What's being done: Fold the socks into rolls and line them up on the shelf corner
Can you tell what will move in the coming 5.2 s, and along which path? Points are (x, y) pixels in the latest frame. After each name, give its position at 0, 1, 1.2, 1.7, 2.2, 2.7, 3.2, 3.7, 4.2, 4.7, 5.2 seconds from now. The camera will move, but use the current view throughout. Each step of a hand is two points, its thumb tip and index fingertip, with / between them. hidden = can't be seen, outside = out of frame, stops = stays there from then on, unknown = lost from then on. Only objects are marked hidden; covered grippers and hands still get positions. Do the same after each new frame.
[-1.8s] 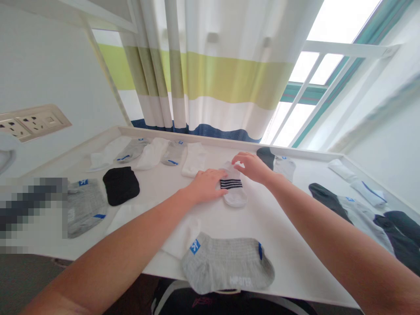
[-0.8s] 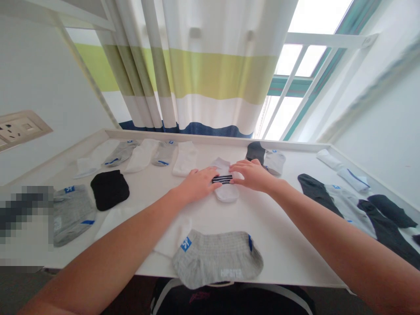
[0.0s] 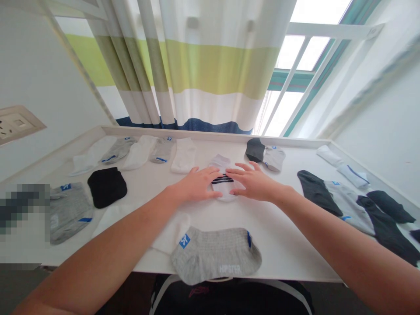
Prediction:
left hand: (222, 195)/(224, 176) (223, 206)/(221, 203) (223, 201)/(218, 204) (222, 200)/(218, 204) (226, 206)/(220, 203) (226, 199)/(222, 203) (224, 198)/(222, 202) (225, 203)/(223, 205) (223, 197)/(223, 202) (225, 203)/(224, 199) (226, 198)/(222, 200)
right hand: (230, 192)/(223, 177) (232, 199)/(230, 202) (233, 201)/(233, 205) (235, 204)/(234, 208) (234, 205)/(233, 206) (233, 202)/(232, 203) (233, 198)/(230, 201) (232, 198)/(229, 203) (230, 202)/(230, 205) (231, 198)/(231, 204) (232, 202)/(230, 200)

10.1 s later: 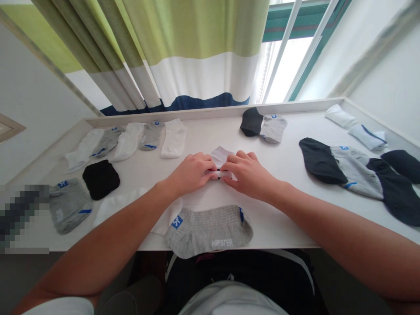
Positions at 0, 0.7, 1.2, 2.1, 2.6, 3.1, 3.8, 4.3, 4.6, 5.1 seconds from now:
white socks with black stripes: (219, 165) (220, 170) (219, 171) (220, 172) (219, 171) (220, 171) (220, 171) (218, 170) (219, 172) (218, 175)
left hand: (215, 175)/(214, 176) (214, 178)/(214, 172) (215, 175)/(215, 174) (214, 175)/(218, 173) (215, 176)/(216, 170) (214, 174)/(216, 173) (216, 175)/(218, 172) (218, 175)/(217, 166) (216, 173)/(216, 172) (218, 177)/(214, 176)

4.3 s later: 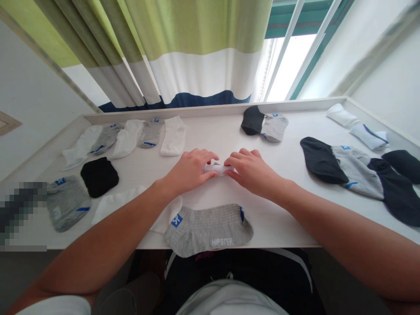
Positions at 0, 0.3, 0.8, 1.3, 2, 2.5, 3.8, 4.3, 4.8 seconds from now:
white socks with black stripes: (219, 169) (219, 171) (218, 173) (219, 173) (222, 160) (223, 156) outside outside outside
left hand: (218, 173)/(218, 165) (217, 171)/(216, 170) (219, 176)/(214, 175) (222, 177)/(215, 173) (217, 156)/(217, 156) (216, 152)/(217, 151) outside (371, 178)/(362, 179) outside
right hand: (225, 171)/(226, 171) (223, 171)/(225, 173) (222, 175)/(221, 173) (223, 179)/(224, 173) (228, 161)/(231, 154) (236, 152)/(234, 149) outside outside outside

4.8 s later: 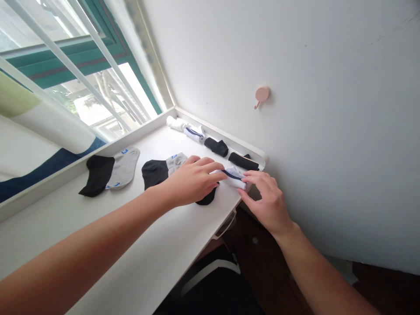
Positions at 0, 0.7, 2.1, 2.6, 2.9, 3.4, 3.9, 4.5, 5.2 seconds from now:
black ankle sock: (207, 197) (207, 197) (207, 197) (207, 197) (207, 197) (207, 197) (207, 197) (196, 180) (190, 181)
left hand: (215, 183)/(225, 180) (217, 179)/(226, 178) (226, 174)/(231, 173) (219, 185)/(233, 179) (218, 186)/(230, 180) (214, 179)/(224, 174) (192, 161)/(193, 157) (189, 159)/(192, 157) (167, 155)/(171, 155)
right hand: (241, 187)/(242, 182) (245, 188)/(243, 184) (247, 185)/(247, 179) (247, 188)/(244, 184) (246, 192)/(240, 187) (245, 192)/(239, 188) (210, 208)/(205, 200) (207, 203)/(206, 207) (203, 212)/(199, 207)

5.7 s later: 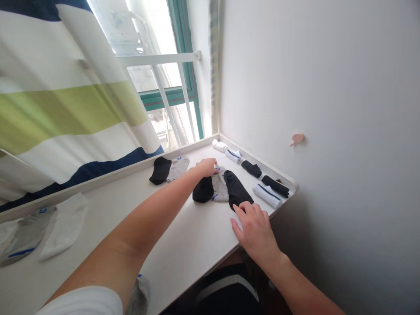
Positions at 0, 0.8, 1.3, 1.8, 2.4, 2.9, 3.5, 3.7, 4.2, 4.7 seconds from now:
gray ankle sock with blue logo: (220, 186) (181, 177) (100, 227) (131, 227) (120, 231) (121, 229) (117, 236) (117, 237) (109, 239) (109, 239)
gray HIPSTER ankle sock: (140, 296) (140, 296) (140, 296) (140, 296) (140, 296) (140, 296) (140, 296) (140, 296) (140, 296) (130, 309)
left hand: (218, 172)/(216, 167) (167, 167)/(176, 159) (105, 196)/(104, 197) (126, 208)/(120, 210) (112, 264)/(115, 255) (112, 253)/(122, 247) (105, 289)/(123, 259) (108, 303)/(122, 260) outside outside/(92, 303)
right hand: (235, 217)/(232, 207) (176, 203)/(183, 188) (91, 267)/(112, 263) (111, 254)/(129, 270) (127, 225)/(119, 217) (124, 239)/(122, 216) (123, 246)/(119, 218) (122, 253)/(119, 219) (118, 278)/(139, 260) (145, 286)/(146, 286)

